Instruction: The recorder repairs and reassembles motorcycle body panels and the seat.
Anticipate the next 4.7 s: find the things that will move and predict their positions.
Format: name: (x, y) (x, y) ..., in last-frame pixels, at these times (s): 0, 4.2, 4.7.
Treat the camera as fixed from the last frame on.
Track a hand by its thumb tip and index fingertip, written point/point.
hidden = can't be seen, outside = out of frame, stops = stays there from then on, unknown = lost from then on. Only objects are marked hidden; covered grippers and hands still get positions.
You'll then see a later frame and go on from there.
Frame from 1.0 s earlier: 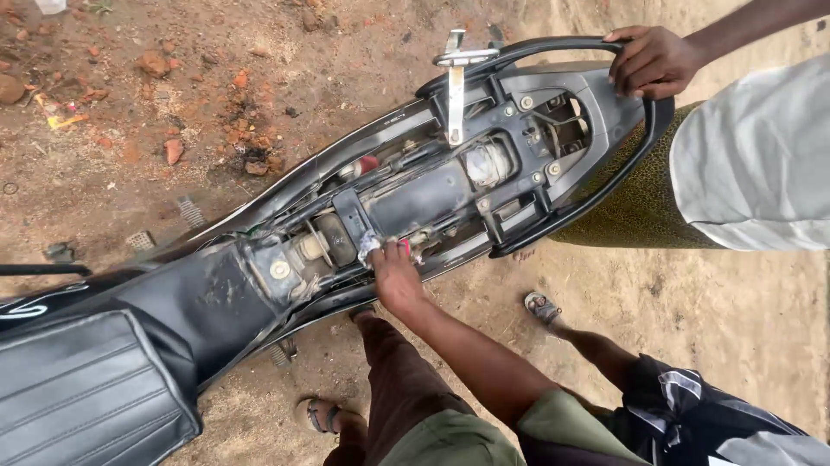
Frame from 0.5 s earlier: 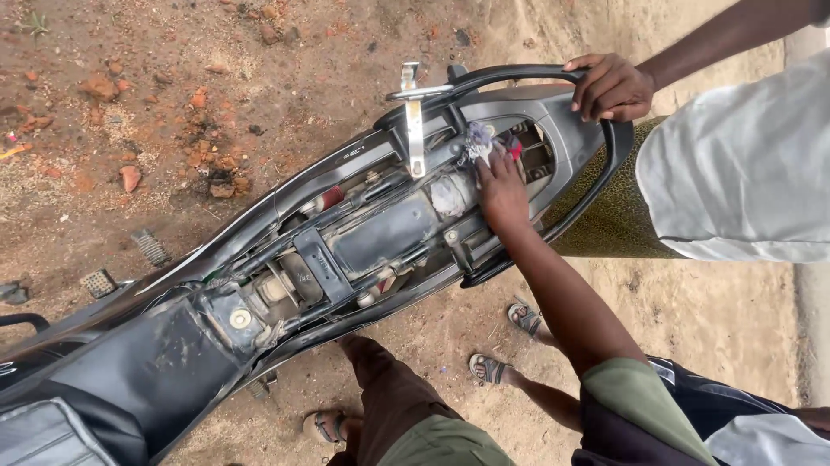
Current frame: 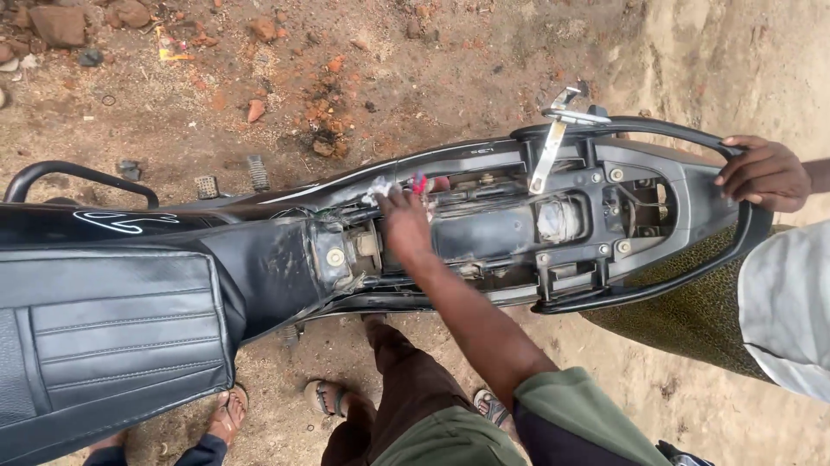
crumpled white and red rag: (396, 190) (731, 350) (317, 427)
yellow screwdriver with green handle: hidden (245, 464) (269, 463)
right hand: (402, 219)/(380, 193) (792, 353)/(771, 359) (343, 440)/(332, 422)

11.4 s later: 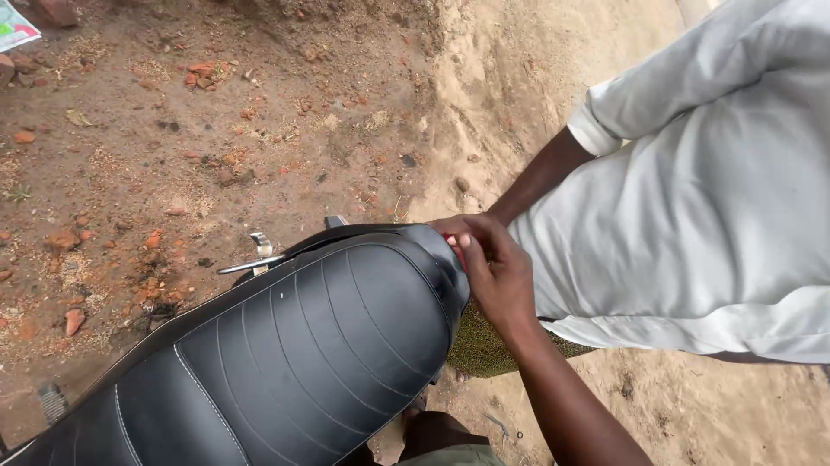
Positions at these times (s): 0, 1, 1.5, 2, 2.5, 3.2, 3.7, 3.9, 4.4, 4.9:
crumpled white and red rag: hidden (479, 360) (464, 390) (432, 386) (413, 384) (429, 362) (443, 349) (436, 350) (430, 333) (459, 346)
black motorcycle seat: (266, 362) (326, 347) (326, 347) (342, 326) (334, 317) (336, 302) (368, 297) (363, 305) (322, 310) (365, 323)
right hand: (456, 243)/(453, 227) (480, 369)/(469, 363) (559, 280)/(548, 338) (370, 211)/(332, 198) (371, 231)/(311, 202) (367, 183)/(323, 173) (424, 194)/(389, 176) (412, 202)/(378, 182) (410, 209)/(373, 171) (416, 224)/(382, 196)

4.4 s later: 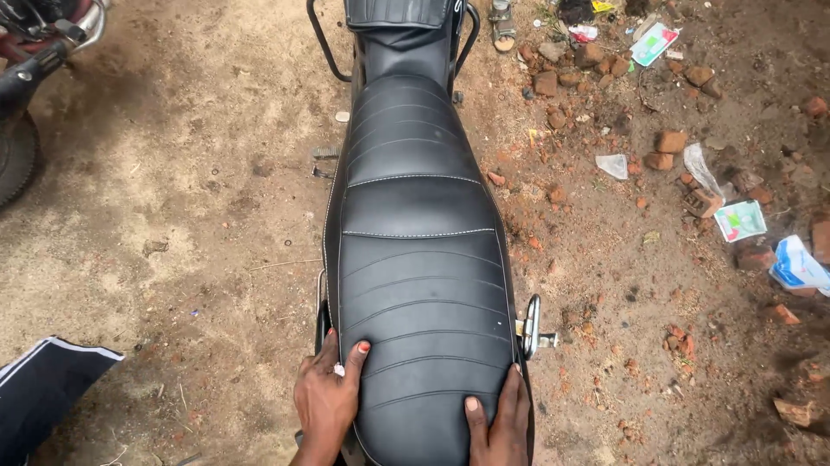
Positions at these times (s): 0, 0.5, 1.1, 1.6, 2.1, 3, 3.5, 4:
crumpled white and red rag: (340, 370) (308, 401) (338, 325) (319, 363) outside outside outside outside
black motorcycle seat: (418, 272) (397, 298) (409, 226) (403, 247) (385, 306) stops
left hand: (363, 348)/(324, 338) (340, 336)/(316, 340) (368, 305)/(330, 293) (344, 362)/(318, 332) outside outside unknown
right hand: (474, 396)/(519, 370) (477, 381)/(501, 365) (467, 344)/(505, 316) (441, 366)/(460, 336) outside outside outside outside

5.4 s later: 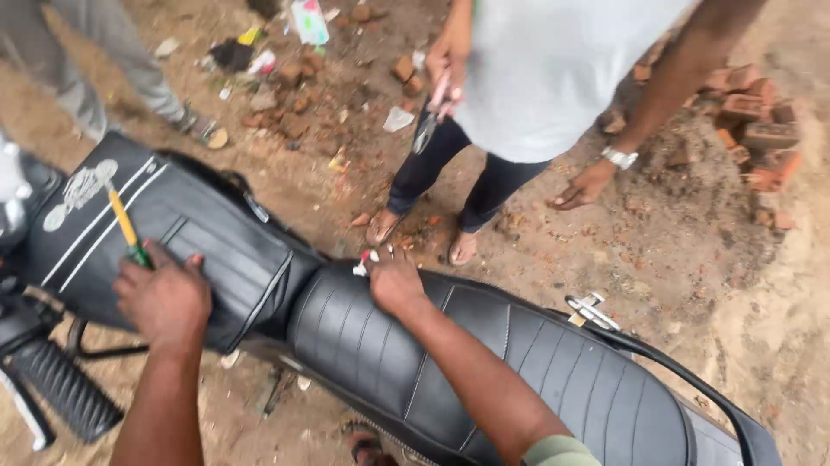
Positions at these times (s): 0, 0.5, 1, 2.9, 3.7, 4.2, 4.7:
crumpled white and red rag: (366, 261) (671, 345) (493, 447) outside hidden hidden hidden
yellow screwdriver with green handle: (126, 227) (291, 327) hidden outside (349, 435) (400, 382) (345, 268)
pliers with pink handles: (431, 114) (431, 114) (431, 114) (431, 114) (431, 114) (337, 125) (179, 168)
left hand: (186, 254)/(144, 244) (299, 342)/(297, 359) unknown
right hand: (379, 271)/(369, 258) (644, 356)/(653, 343) outside/(494, 465) unknown

